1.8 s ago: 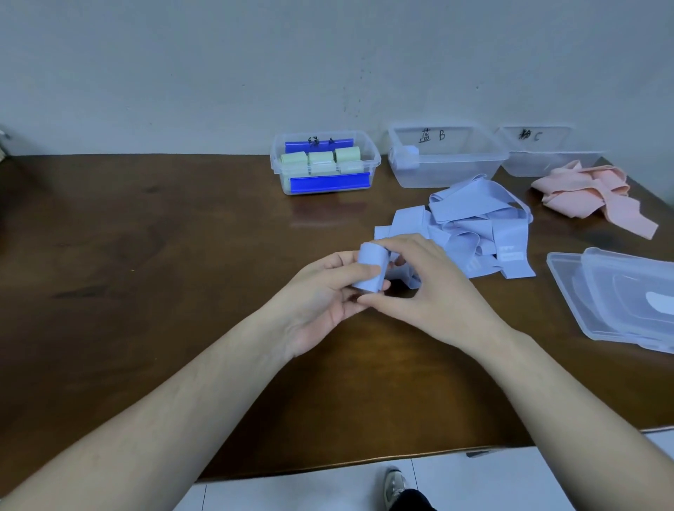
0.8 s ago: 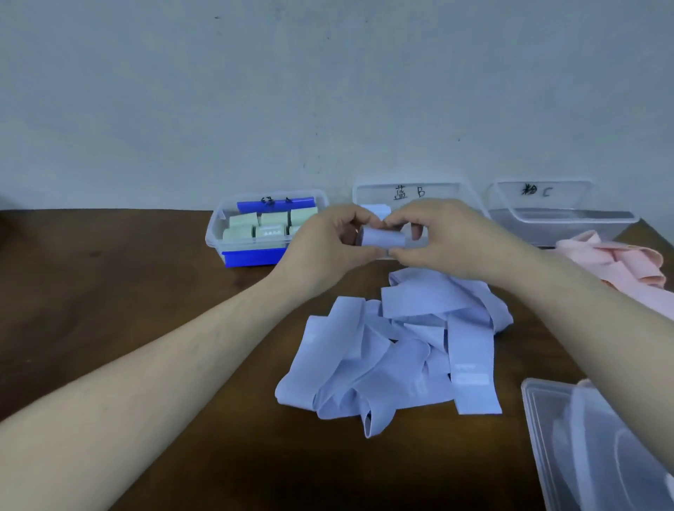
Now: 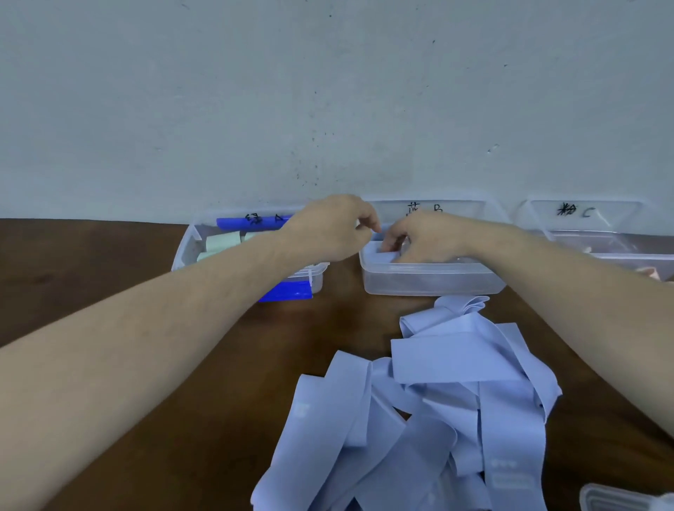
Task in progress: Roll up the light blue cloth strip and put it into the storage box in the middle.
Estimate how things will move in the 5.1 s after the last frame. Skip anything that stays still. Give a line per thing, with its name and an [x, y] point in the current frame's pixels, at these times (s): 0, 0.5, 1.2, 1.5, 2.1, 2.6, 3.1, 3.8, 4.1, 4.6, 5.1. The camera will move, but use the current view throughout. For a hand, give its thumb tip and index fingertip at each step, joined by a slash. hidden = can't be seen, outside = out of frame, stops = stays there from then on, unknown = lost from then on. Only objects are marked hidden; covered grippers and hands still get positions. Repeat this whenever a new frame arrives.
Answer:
light blue cloth strip: [319, 427] [319, 427] [319, 427] [319, 427] [308, 471] outside outside outside outside outside outside
left hand: [361, 221]/[378, 227] [371, 231]/[380, 246] [375, 225]/[391, 235] [383, 248]/[402, 244] [338, 386]/[340, 377] [259, 393]/[261, 371] [135, 447]/[166, 409] [201, 388]/[215, 355] [210, 385]/[210, 339] outside outside
right hand: [395, 260]/[383, 253] [397, 260]/[388, 251] [398, 256]/[396, 243] [423, 237]/[418, 230] [366, 377]/[369, 357] [275, 433]/[280, 437] outside/[177, 500] outside/[209, 482] outside/[244, 450] outside outside

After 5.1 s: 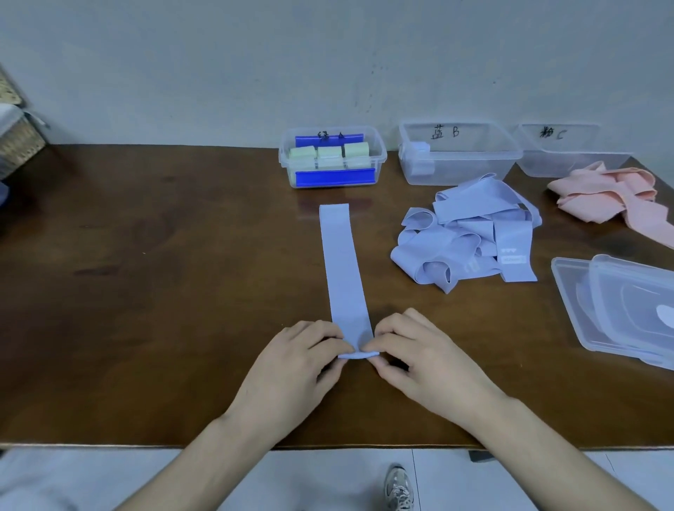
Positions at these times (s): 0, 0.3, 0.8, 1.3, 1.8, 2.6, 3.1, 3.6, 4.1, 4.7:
light blue cloth strip: [345, 282] [346, 290] [345, 284] [345, 281] [345, 278] [352, 294] [351, 291] [351, 286] [351, 283] [353, 302]
left hand: [343, 356]/[347, 352] [350, 368]/[354, 364] [346, 354]/[354, 347] [347, 351]/[351, 345] [341, 340]/[347, 332] [345, 366]/[351, 360] [341, 366]/[349, 351] [341, 349]/[347, 339] [340, 346]/[348, 330] [349, 364]/[354, 354]
right hand: [372, 354]/[366, 351] [369, 368]/[365, 363] [367, 352]/[363, 354] [367, 348]/[361, 347] [365, 346]/[355, 338] [369, 360]/[358, 355] [368, 352]/[358, 350] [367, 342]/[361, 338] [370, 342]/[361, 329] [371, 358]/[361, 354]

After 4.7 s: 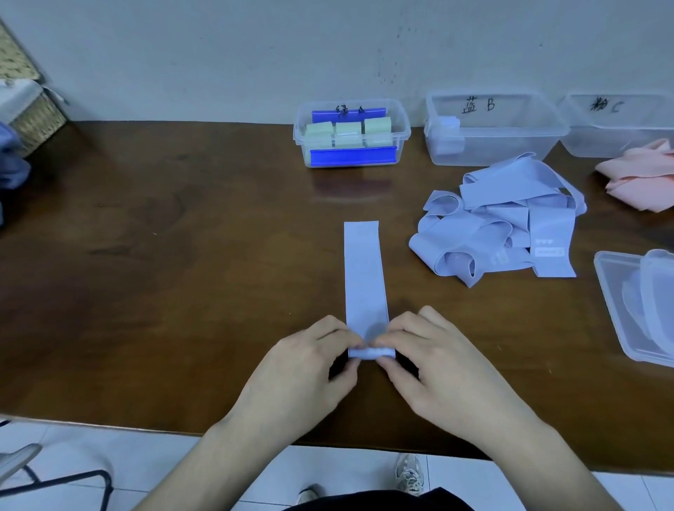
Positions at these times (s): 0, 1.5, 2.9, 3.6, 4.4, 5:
light blue cloth strip: [365, 293] [364, 278] [372, 306] [372, 296] [373, 289] [374, 281]
left hand: [358, 360]/[364, 350] [354, 335]/[359, 322] [362, 356]/[365, 343] [359, 341]/[366, 323] [354, 325]/[363, 309] [357, 312]/[366, 294]
right hand: [382, 356]/[371, 350] [385, 323]/[369, 311] [388, 357]/[373, 341] [384, 337]/[372, 325] [382, 321]/[372, 303] [382, 304]/[373, 290]

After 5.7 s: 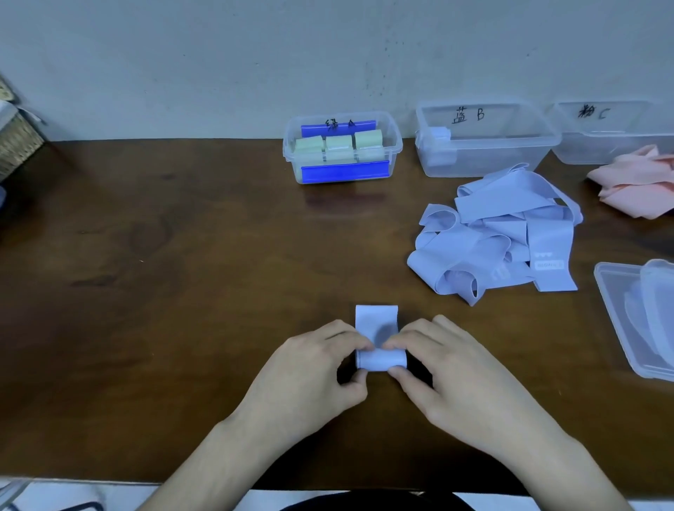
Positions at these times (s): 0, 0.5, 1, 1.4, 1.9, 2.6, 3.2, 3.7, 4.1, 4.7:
light blue cloth strip: [379, 342] [378, 349] [378, 345] [379, 343] [379, 336] [380, 325] [381, 302] [381, 318] [405, 312] [451, 232]
left hand: [366, 373]/[372, 349] [364, 373]/[376, 348] [370, 371]/[377, 348] [370, 356]/[378, 334] [361, 355]/[373, 336] [357, 348]/[368, 325] [374, 314]/[361, 287] [383, 314]/[388, 304] [413, 319]/[421, 302] [462, 233]/[453, 223]
right hand: [394, 370]/[385, 352] [394, 365]/[381, 342] [388, 366]/[383, 346] [388, 365]/[384, 342] [388, 355]/[384, 332] [384, 338]/[377, 304] [380, 322]/[384, 283] [373, 367]/[376, 283] [389, 336]/[398, 288] [437, 258]/[455, 218]

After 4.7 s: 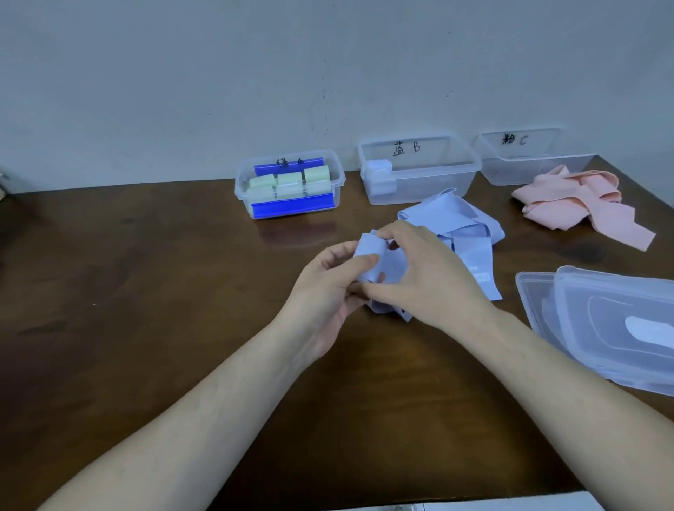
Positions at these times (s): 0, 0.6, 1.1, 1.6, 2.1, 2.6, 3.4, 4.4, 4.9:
light blue cloth strip: [370, 257] [416, 195] [396, 149] [400, 161] [393, 175] [384, 189] [386, 190] stops
light blue cloth strip: hidden hidden hidden hidden hidden hidden hidden [409, 288] [394, 289]
left hand: [376, 258]/[374, 248] [422, 205]/[409, 186] [400, 158]/[393, 148] [377, 159]/[383, 157] [377, 178]/[386, 173] [379, 181]/[384, 173] [377, 178]/[384, 177] [388, 255]/[393, 244] [372, 308]/[370, 281]
right hand: [358, 282]/[373, 244] [428, 198]/[420, 182] [405, 152]/[402, 149] [405, 159]/[409, 161] [401, 176]/[404, 175] [394, 192]/[392, 189] [397, 184]/[398, 181] [419, 251]/[436, 248] [405, 303]/[391, 297]

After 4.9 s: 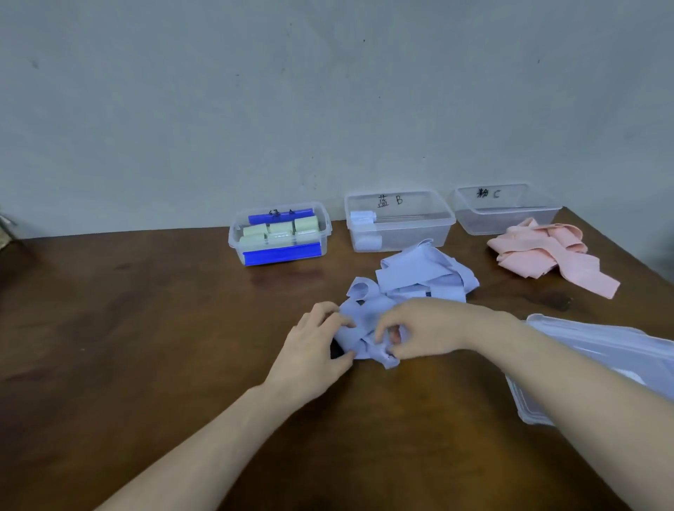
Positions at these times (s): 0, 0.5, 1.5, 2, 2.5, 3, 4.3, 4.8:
light blue cloth strip: [374, 335] [337, 316] [357, 296] [323, 309] [282, 332] [256, 338] [275, 340] [283, 332]
light blue cloth strip: hidden hidden [368, 356] [352, 364] [367, 309] stops
left hand: [354, 353]/[353, 327] [333, 342]/[331, 336] [354, 282]/[357, 276] [326, 273]/[333, 282] [263, 288]/[274, 271] [240, 271]/[241, 264] [271, 274]/[293, 267] [283, 263]/[288, 264]
right hand: [384, 348]/[372, 342] [328, 296]/[342, 308] [348, 243]/[351, 255] [311, 249]/[327, 265] [272, 304]/[272, 312] [242, 325]/[248, 328] [285, 274]/[288, 278] [304, 263]/[302, 269]

